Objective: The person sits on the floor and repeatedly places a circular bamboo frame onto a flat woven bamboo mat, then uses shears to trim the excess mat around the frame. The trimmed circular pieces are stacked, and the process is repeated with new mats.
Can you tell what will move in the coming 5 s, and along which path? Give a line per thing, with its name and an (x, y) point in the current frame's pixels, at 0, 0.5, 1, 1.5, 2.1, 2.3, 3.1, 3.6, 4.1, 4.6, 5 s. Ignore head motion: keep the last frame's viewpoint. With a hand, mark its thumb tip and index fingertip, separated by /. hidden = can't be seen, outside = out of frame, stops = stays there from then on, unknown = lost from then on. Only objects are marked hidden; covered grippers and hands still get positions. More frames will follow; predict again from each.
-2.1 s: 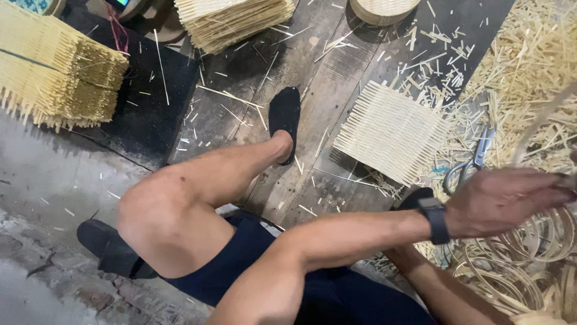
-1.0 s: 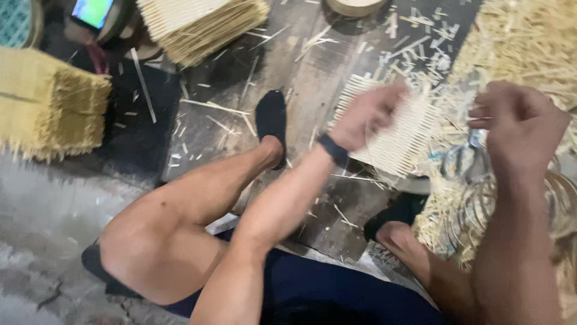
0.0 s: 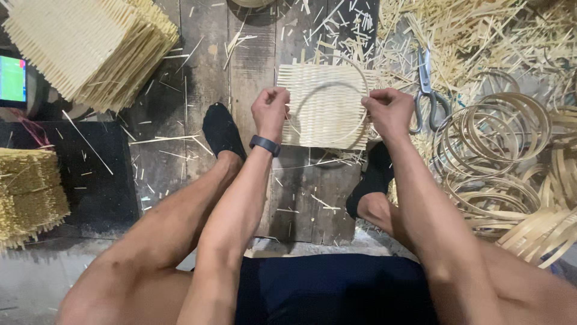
woven bamboo mat: (326, 107) (326, 107) (326, 107) (326, 107) (336, 96) (335, 92) (327, 111) (323, 110) (325, 116) (353, 94) (377, 96)
bamboo hoop: (328, 99) (326, 105) (325, 107) (330, 104) (336, 105) (334, 106) (334, 112) (330, 110) (332, 115) (351, 95) (337, 105)
round wooden mold: hidden hidden hidden hidden hidden hidden hidden hidden hidden (351, 84) (336, 103)
left hand: (284, 91)/(284, 90) (290, 104)/(287, 99) (289, 104)/(286, 100) (294, 102)/(288, 98) (333, 74)/(333, 70) (332, 73)/(334, 71) (336, 71)/(338, 70) (327, 66)/(329, 68) (319, 73)/(319, 83) (343, 126)/(349, 112) (349, 124)/(326, 99)
right hand: (364, 99)/(368, 96) (362, 106)/(366, 101) (361, 108)/(365, 107) (365, 108)/(370, 105) (309, 144)/(318, 104) (307, 144)/(314, 107) (342, 71)/(339, 70) (345, 68)/(348, 85) (348, 71)/(351, 87) (466, 138)/(471, 135) (418, 125)/(439, 112)

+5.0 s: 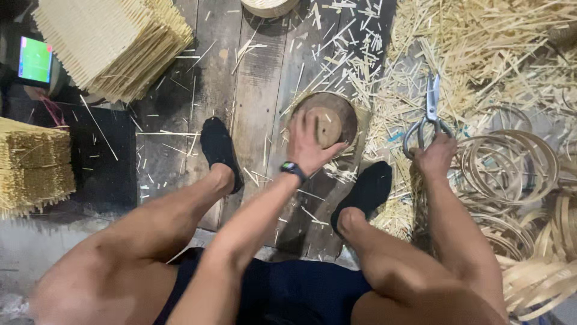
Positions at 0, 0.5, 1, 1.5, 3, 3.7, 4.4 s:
woven bamboo mat: (359, 126) (367, 125) (344, 90) (346, 92) (335, 99) hidden hidden
bamboo hoop: (325, 126) (335, 126) (337, 125) (342, 127) (340, 132) (332, 125) (331, 132)
round wooden mold: (325, 125) (335, 124) (337, 124) (342, 126) (343, 133) (335, 126) (333, 131)
metal shears: (431, 117) (435, 129) (378, 136) (393, 130) (382, 121) (391, 124) (377, 118)
left hand: (335, 146)/(314, 119) (345, 148)/(348, 110) (345, 144)/(339, 110) (351, 146)/(337, 106) (338, 155)/(350, 108) (349, 148)/(334, 104) (337, 153)/(347, 111)
right hand: (417, 150)/(440, 139) (414, 154)/(414, 147) (365, 156)/(376, 164) (398, 143)/(414, 139) (395, 136)/(414, 129) (400, 131)/(413, 128) (387, 138)/(406, 133)

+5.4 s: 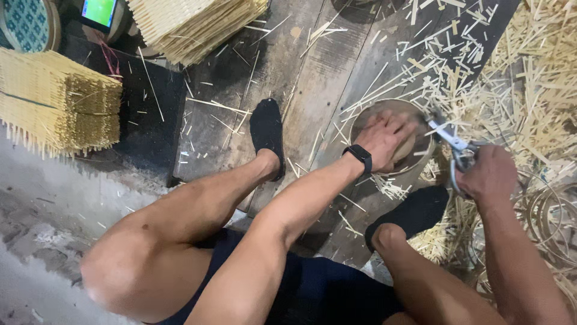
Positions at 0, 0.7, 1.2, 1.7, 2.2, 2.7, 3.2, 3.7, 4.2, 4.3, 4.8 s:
woven bamboo mat: hidden hidden hidden hidden hidden (426, 131) (382, 121) (411, 87) outside outside outside
bamboo hoop: (391, 138) (395, 145) (390, 145) (395, 146) (396, 135) (427, 134) (381, 121) (411, 87) outside outside outside
round wooden mold: (393, 139) (394, 150) (389, 148) (394, 147) (394, 133) (437, 142) (487, 155) (477, 161) (468, 167) (469, 167) (453, 167)
metal shears: (456, 144) (497, 129) stops
left hand: (393, 159)/(418, 123) (417, 112)/(410, 109) (405, 105)/(398, 101) (369, 126)/(362, 122) (369, 152)/(371, 151) (409, 149)/(409, 127) (360, 89)/(355, 89) (376, 125)/(393, 116) outside outside (360, 14)/outside
right hand: (451, 164)/(478, 163) (442, 155)/(450, 149) (426, 150)/(432, 151) (429, 157)/(432, 159) (415, 163)/(417, 166) (414, 155)/(446, 137) (502, 177)/(501, 148) (492, 179)/(492, 155) (482, 183)/(482, 159) (483, 183)/(484, 159) (469, 184)/(478, 155)

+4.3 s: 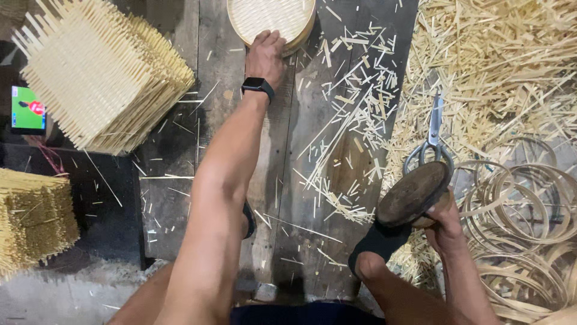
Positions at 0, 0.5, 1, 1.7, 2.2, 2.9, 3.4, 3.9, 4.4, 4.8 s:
woven bamboo mat: (271, 12) (272, 12) (273, 14) (268, 25) stops
bamboo hoop: (271, 12) (272, 12) (273, 14) (268, 25) stops
round wooden mold: (414, 194) (401, 196) (393, 194) (334, 169) (334, 169) (334, 169) (329, 163) (321, 167) (321, 166) hidden
woven bamboo mat: (86, 74) (86, 74) (86, 74) (86, 74) (86, 74) (86, 74) (95, 78) (85, 107) (83, 150) (323, 177)
left hand: (276, 58)/(282, 40) (283, 68)/(283, 43) (272, 53)/(282, 35) (287, 117)/(277, 109) (283, 66)/(224, 27) (256, 63)/(205, 21) (131, 102)/(115, 98) (142, 122)/(135, 125) (98, 108)/(97, 108) (318, 211)/(327, 201)
right hand: (429, 208)/(426, 181) (419, 211)/(421, 177) (409, 203)/(404, 179) (399, 179)/(406, 160) (319, 5)/(322, 14) (319, 32)/(325, 32) (352, 168)/(352, 167) (343, 177)/(342, 173) (367, 162)/(372, 163) (362, 168)/(359, 161)

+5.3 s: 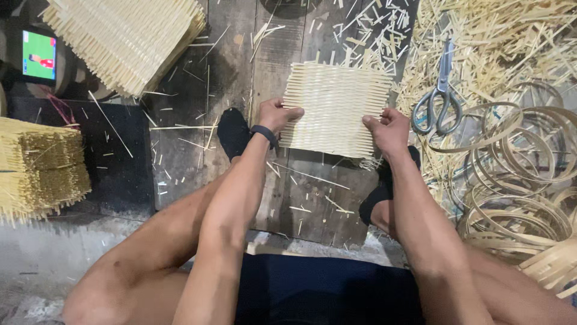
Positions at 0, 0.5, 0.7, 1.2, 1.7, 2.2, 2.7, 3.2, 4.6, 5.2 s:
bamboo hoop: (474, 127) (474, 127) (513, 142) (450, 131) (380, 138) (370, 116) (342, 125) (337, 116) stops
left hand: (300, 112)/(295, 105) (296, 110)/(278, 98) (282, 96)/(257, 83) (350, 86)/(361, 78) (325, 101)/(339, 115) (305, 91)/(311, 100) (290, 89)/(300, 96) (293, 86)/(295, 91) (300, 111)/(297, 106) (298, 110)/(293, 105)
right hand: (365, 120)/(370, 115) (424, 146)/(444, 139) (494, 164)/(503, 170) (572, 70)/(559, 120) (403, 90)/(403, 89) (408, 103)/(405, 119) (408, 86)/(391, 108) (385, 110)/(383, 108) (373, 119)/(379, 114) (373, 119)/(378, 114)

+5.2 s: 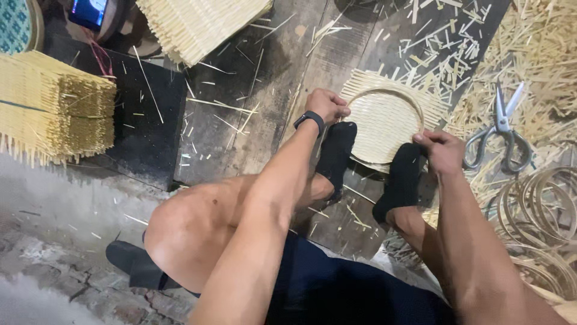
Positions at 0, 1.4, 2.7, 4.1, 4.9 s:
metal shears: (502, 129) (502, 129) (502, 129) (498, 147) (480, 142)
woven bamboo mat: (386, 119) (397, 110) (380, 133) (448, 125) (428, 85)
bamboo hoop: (383, 125) (386, 119) (389, 133) (413, 120) (414, 119)
left hand: (348, 111)/(343, 105) (398, 90)/(396, 87) (371, 98)/(364, 86) (415, 145)/(430, 102) (424, 146)/(413, 102)
right hand: (416, 136)/(421, 133) (376, 130)/(382, 114) (407, 86)/(409, 80) (472, 175)/(476, 166) (456, 156)/(476, 161)

